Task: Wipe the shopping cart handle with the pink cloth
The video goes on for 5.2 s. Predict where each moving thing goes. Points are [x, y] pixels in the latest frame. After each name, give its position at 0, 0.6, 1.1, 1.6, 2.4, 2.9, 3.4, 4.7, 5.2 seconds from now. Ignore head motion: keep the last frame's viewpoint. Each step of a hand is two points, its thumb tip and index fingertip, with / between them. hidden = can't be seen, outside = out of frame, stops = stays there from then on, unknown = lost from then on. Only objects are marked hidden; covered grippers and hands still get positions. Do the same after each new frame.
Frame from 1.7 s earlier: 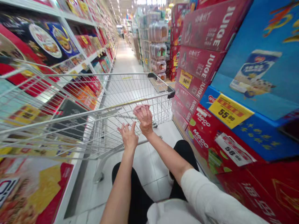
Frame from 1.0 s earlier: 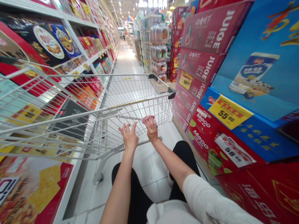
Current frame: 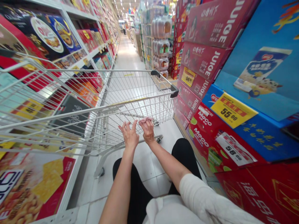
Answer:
pink cloth: [145, 122] [146, 125] [146, 127] [148, 110] [133, 97] [141, 93] [137, 96] [132, 109] [130, 109]
metal wire shopping cart: [107, 111] [107, 111] [106, 111] [106, 111] [101, 113] [99, 112] [98, 115] [103, 112] [102, 111]
left hand: [133, 132]/[136, 120] [132, 133]/[135, 120] [132, 133]/[135, 121] [133, 134]/[136, 121] [126, 129]/[128, 117] [101, 120]/[96, 104] [102, 123]/[99, 105] [116, 124]/[118, 110] [119, 130]/[121, 116]
right hand: [144, 127]/[139, 122] [145, 130]/[141, 125] [145, 132]/[140, 128] [147, 119]/[142, 113] [134, 105]/[125, 99] [141, 102]/[134, 95] [139, 105]/[130, 100] [130, 116]/[123, 112] [131, 118]/[123, 113]

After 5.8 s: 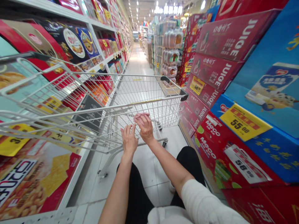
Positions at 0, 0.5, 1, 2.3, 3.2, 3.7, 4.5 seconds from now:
pink cloth: [141, 117] [140, 118] [145, 124] [153, 128] [154, 133] [151, 127] [139, 108]
metal wire shopping cart: [115, 112] [115, 113] [115, 114] [117, 114] [119, 114] [117, 115] [114, 120]
left hand: [132, 137]/[135, 124] [132, 138]/[135, 126] [134, 138]/[137, 127] [135, 142]/[138, 129] [135, 142]/[139, 129] [136, 142]/[139, 129] [134, 142]/[136, 132]
right hand: [141, 125]/[135, 121] [140, 127]/[135, 122] [144, 132]/[138, 128] [154, 136]/[148, 131] [153, 139]/[149, 134] [153, 134]/[147, 127] [141, 115]/[132, 109]

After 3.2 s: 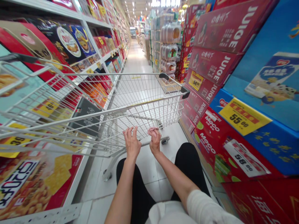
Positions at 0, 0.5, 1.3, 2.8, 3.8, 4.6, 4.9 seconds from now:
pink cloth: [152, 131] [149, 124] [134, 106] [138, 110] [131, 106] [138, 114] [136, 110]
metal wire shopping cart: [116, 113] [114, 113] [111, 119] [114, 108] [114, 105] stops
left hand: [134, 140]/[137, 127] [135, 139]/[137, 127] [132, 140]/[133, 130] [131, 135]/[130, 123] [129, 133]/[128, 121] stops
right hand: [152, 136]/[148, 131] [151, 131]/[145, 124] [138, 112]/[127, 107] [140, 118]/[133, 114] [134, 115]/[126, 111] [141, 121]/[133, 118] [140, 119]/[131, 115]

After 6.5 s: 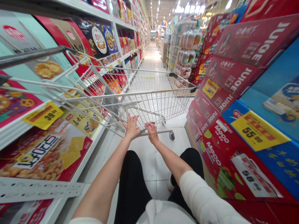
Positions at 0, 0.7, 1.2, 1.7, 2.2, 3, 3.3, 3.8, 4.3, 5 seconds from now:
pink cloth: [149, 124] [146, 118] [144, 114] [122, 94] [126, 98] [134, 108] [136, 113] [138, 114] [137, 113] [134, 114]
metal wire shopping cart: [130, 100] [129, 100] [128, 101] [126, 101] [123, 101] [123, 103] [123, 103] [125, 101] stops
right hand: [150, 131]/[144, 126] [147, 126]/[141, 122] [143, 120]/[137, 116] [119, 107]/[112, 97] [126, 109]/[118, 103] [133, 116]/[126, 111] [135, 120]/[128, 116] [137, 121]/[131, 117] [136, 120]/[129, 115] [134, 121]/[128, 117]

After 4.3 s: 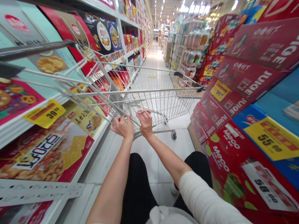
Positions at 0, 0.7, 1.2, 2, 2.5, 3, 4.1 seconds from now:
pink cloth: [143, 113] [140, 114] [144, 120] [143, 124] [141, 119] [129, 113] [144, 96]
metal wire shopping cart: [132, 97] [133, 97] [133, 98] [133, 99] [132, 103] [130, 104] [128, 104]
left hand: [128, 115]/[126, 116] [129, 116]/[128, 118] [130, 117]/[129, 119] [132, 120]/[130, 121] [115, 120]/[96, 118] [116, 122]/[98, 118] [116, 127]/[108, 118]
right hand: [142, 120]/[135, 114] [140, 121]/[134, 117] [144, 127]/[138, 123] [146, 133]/[139, 129] [141, 129]/[135, 125] [128, 125]/[121, 121] [143, 108]/[135, 99]

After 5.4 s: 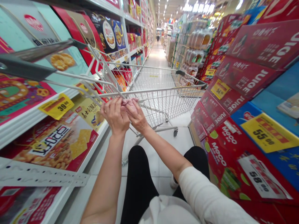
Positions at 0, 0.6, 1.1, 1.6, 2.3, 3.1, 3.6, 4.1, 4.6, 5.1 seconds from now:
pink cloth: [130, 105] [131, 110] [130, 109] [131, 117] [138, 133] [137, 124] [140, 121] [142, 121] [152, 128] [146, 130]
left hand: [123, 106]/[125, 99] [121, 107]/[126, 102] [120, 107]/[126, 103] [122, 110]/[127, 103] [122, 111]/[127, 104] [135, 121]/[136, 117] [135, 121]/[138, 121] [136, 122]/[138, 121] stops
right hand: [128, 116]/[122, 111] [131, 119]/[125, 115] [127, 119]/[121, 116] [131, 126]/[125, 123] [138, 138]/[133, 137] [138, 132]/[134, 131] [141, 128]/[137, 125] [142, 128]/[139, 124] [150, 134]/[148, 128] [146, 135]/[142, 131]

